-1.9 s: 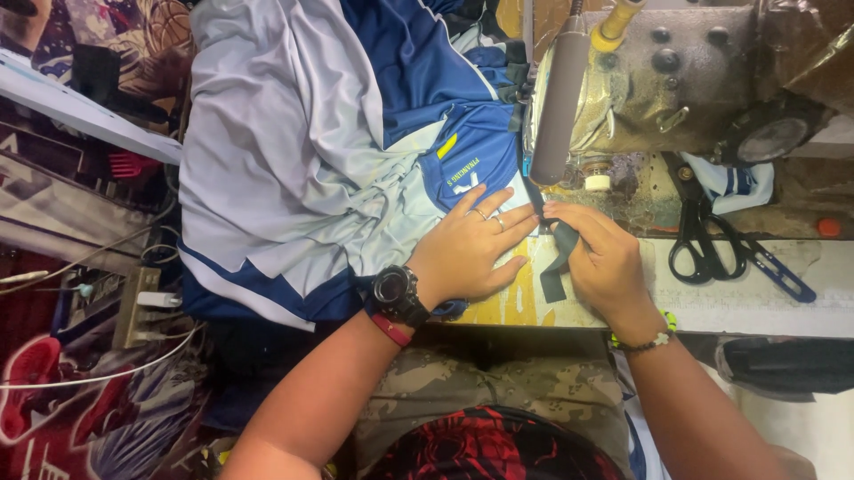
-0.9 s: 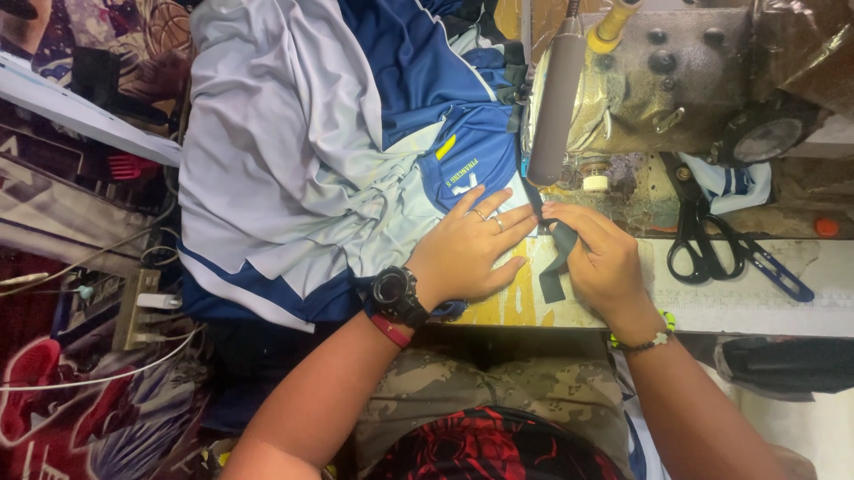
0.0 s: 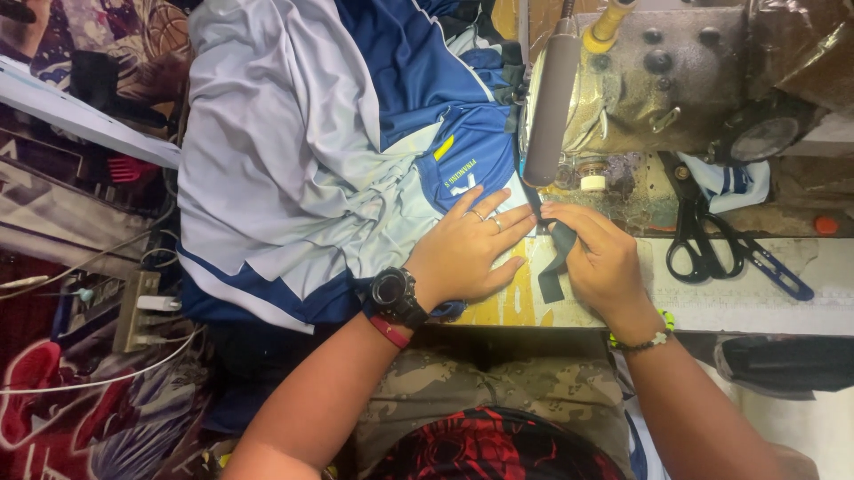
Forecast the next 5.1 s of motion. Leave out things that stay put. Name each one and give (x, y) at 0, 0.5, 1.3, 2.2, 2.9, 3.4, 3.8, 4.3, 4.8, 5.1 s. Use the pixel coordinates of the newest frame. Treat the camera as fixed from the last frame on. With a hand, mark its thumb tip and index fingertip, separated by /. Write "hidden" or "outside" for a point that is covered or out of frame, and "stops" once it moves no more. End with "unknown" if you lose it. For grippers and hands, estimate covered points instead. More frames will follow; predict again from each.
blue and white jersey: (332, 167) (332, 167) (331, 168) (334, 185) (331, 184) (330, 187) (333, 180) stops
dark fabric strip: (558, 253) (557, 254) (557, 254) (527, 239) (525, 250) (518, 264) (516, 253) (520, 246) (520, 242) (523, 228)
left hand: (520, 258)/(535, 221) (520, 258)/(535, 221) (520, 259)/(534, 221) (518, 265)/(521, 244) (521, 221)/(528, 206) (502, 225)/(522, 213) (507, 208)/(523, 196) (511, 208)/(517, 191) (518, 208)/(518, 180) (513, 211)/(522, 195)
right hand: (554, 219)/(546, 219) (553, 219)/(545, 219) (552, 220)/(545, 220) (544, 247)/(520, 236) (533, 257)/(521, 244) (522, 259)/(517, 239) (517, 237)/(521, 225) (522, 231)/(520, 215) (527, 243)/(514, 230) (534, 242)/(515, 229)

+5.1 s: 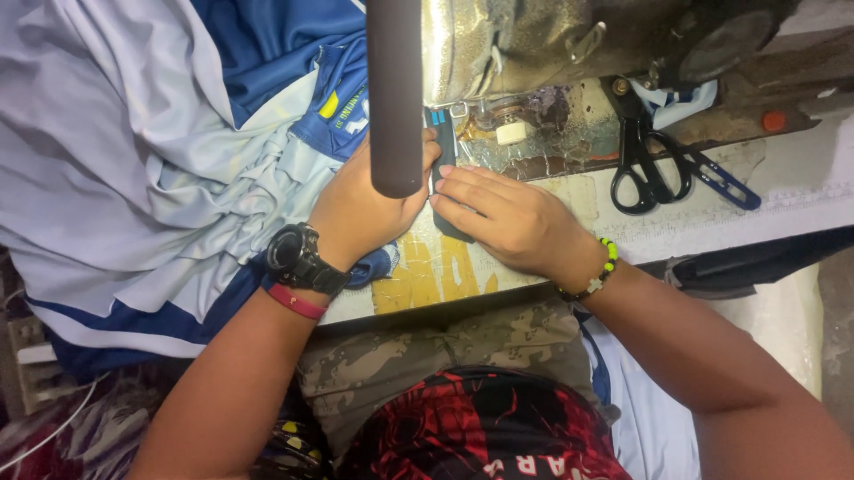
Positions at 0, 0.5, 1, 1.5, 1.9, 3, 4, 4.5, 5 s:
blue and white jersey: (180, 173) (178, 172) (176, 174) (189, 188) (184, 161) (180, 149) (167, 167) (164, 162) (177, 182)
dark fabric strip: (444, 193) (445, 185) (448, 186) (445, 214) (449, 205) (456, 185) (437, 166) hidden hidden
blue thread snips: (722, 181) (722, 181) (722, 181) (722, 181) (722, 181) (722, 181) (483, 137) (464, 145) (582, 180)
left hand: (432, 170)/(439, 148) (433, 173)/(435, 158) (434, 175)/(441, 156) (425, 178)/(434, 159) (423, 147)/(439, 130) (430, 143)/(421, 117) (445, 180)/(438, 180) (454, 196)/(445, 199) (417, 250)/(441, 274)
right hand: (457, 214)/(433, 199) (454, 210)/(437, 197) (456, 204)/(438, 195) (449, 206)/(432, 186) (463, 192)/(442, 167) (781, 172)/(803, 156) (489, 148)/(508, 133) (474, 154)/(491, 151) (562, 191)/(573, 170)

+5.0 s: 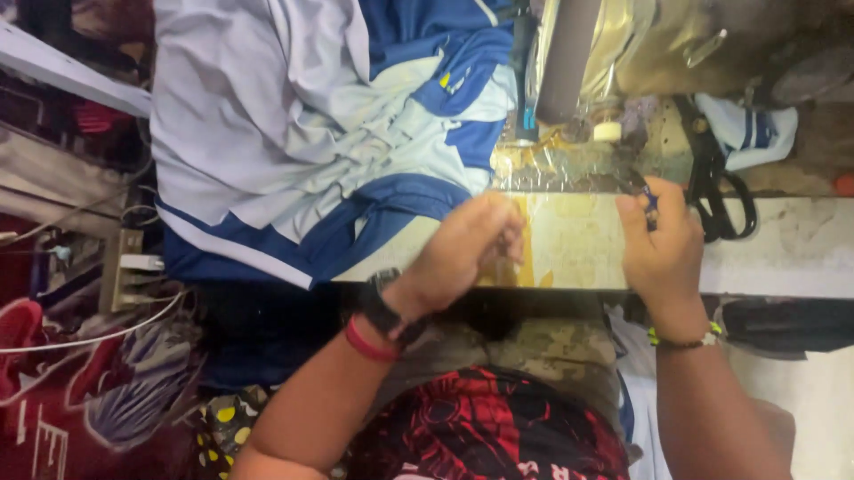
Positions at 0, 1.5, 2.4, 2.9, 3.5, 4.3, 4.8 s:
blue thread snips: (649, 203) (643, 210) (645, 209) (644, 209) (619, 248) (576, 243) (565, 248)
left hand: (504, 217)/(518, 245) (526, 183)/(529, 195) (527, 182)/(531, 194) (529, 186)/(531, 198) (535, 192)/(539, 206) (528, 188)/(534, 180) (511, 204)/(518, 195)
right hand: (628, 208)/(640, 194) (626, 201)/(633, 195) (626, 200)/(633, 194) (626, 199)/(632, 196) (576, 207)/(572, 189) (554, 189)/(541, 191) (536, 203)/(523, 210)

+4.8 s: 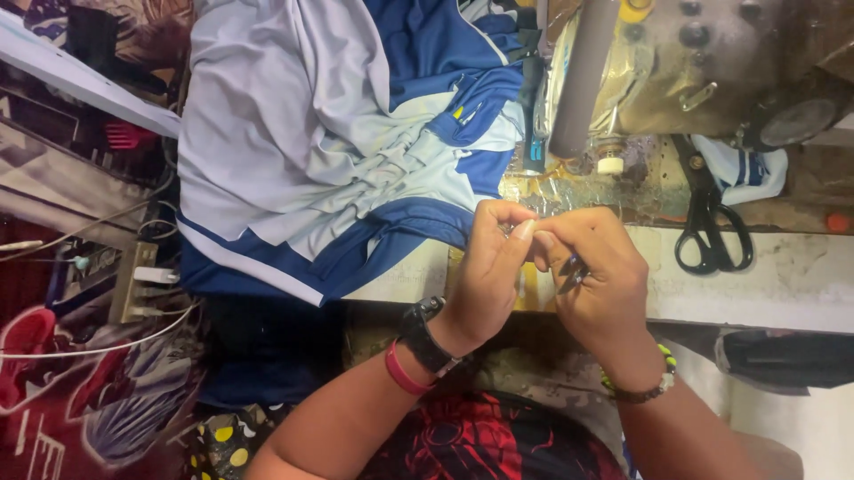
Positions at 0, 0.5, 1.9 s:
blue thread snips: (571, 269) (576, 284) (595, 286)
left hand: (519, 226)/(526, 218) (522, 240)/(529, 231) (529, 255)/(541, 246)
right hand: (544, 226)/(531, 232) (544, 239)/(530, 250) (567, 257)/(563, 262)

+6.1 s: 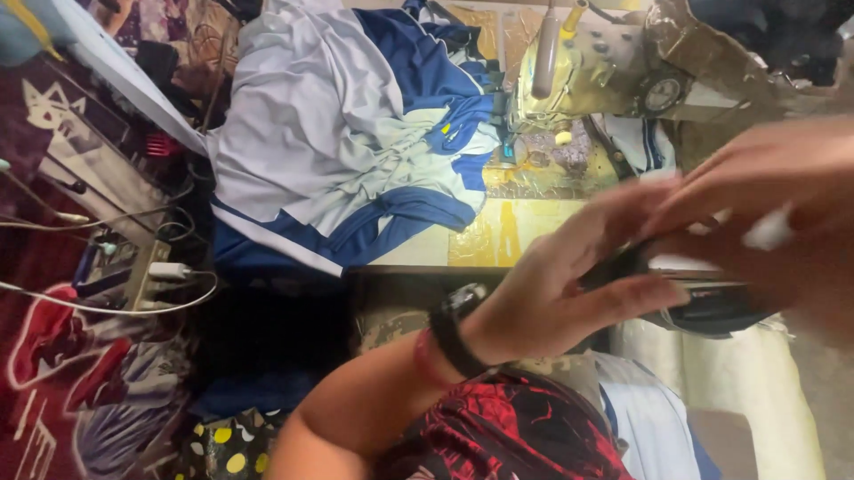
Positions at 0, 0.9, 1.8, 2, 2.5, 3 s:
large black scissors: hidden (625, 196) (575, 303) stops
dark fabric strip: (624, 264) (477, 233) (497, 218) (503, 215) (517, 224) (497, 243)
left hand: (662, 291)/(663, 189) (479, 222)/(484, 225) (497, 218)/(498, 220) (502, 218)/(503, 219) (517, 227)/(514, 237) (496, 255)/(489, 258)
right hand: (633, 251)/(615, 239) (632, 220)/(629, 219) (612, 338)/(612, 354) (612, 335)/(614, 352) (614, 335)/(616, 352) (606, 338)/(634, 349)

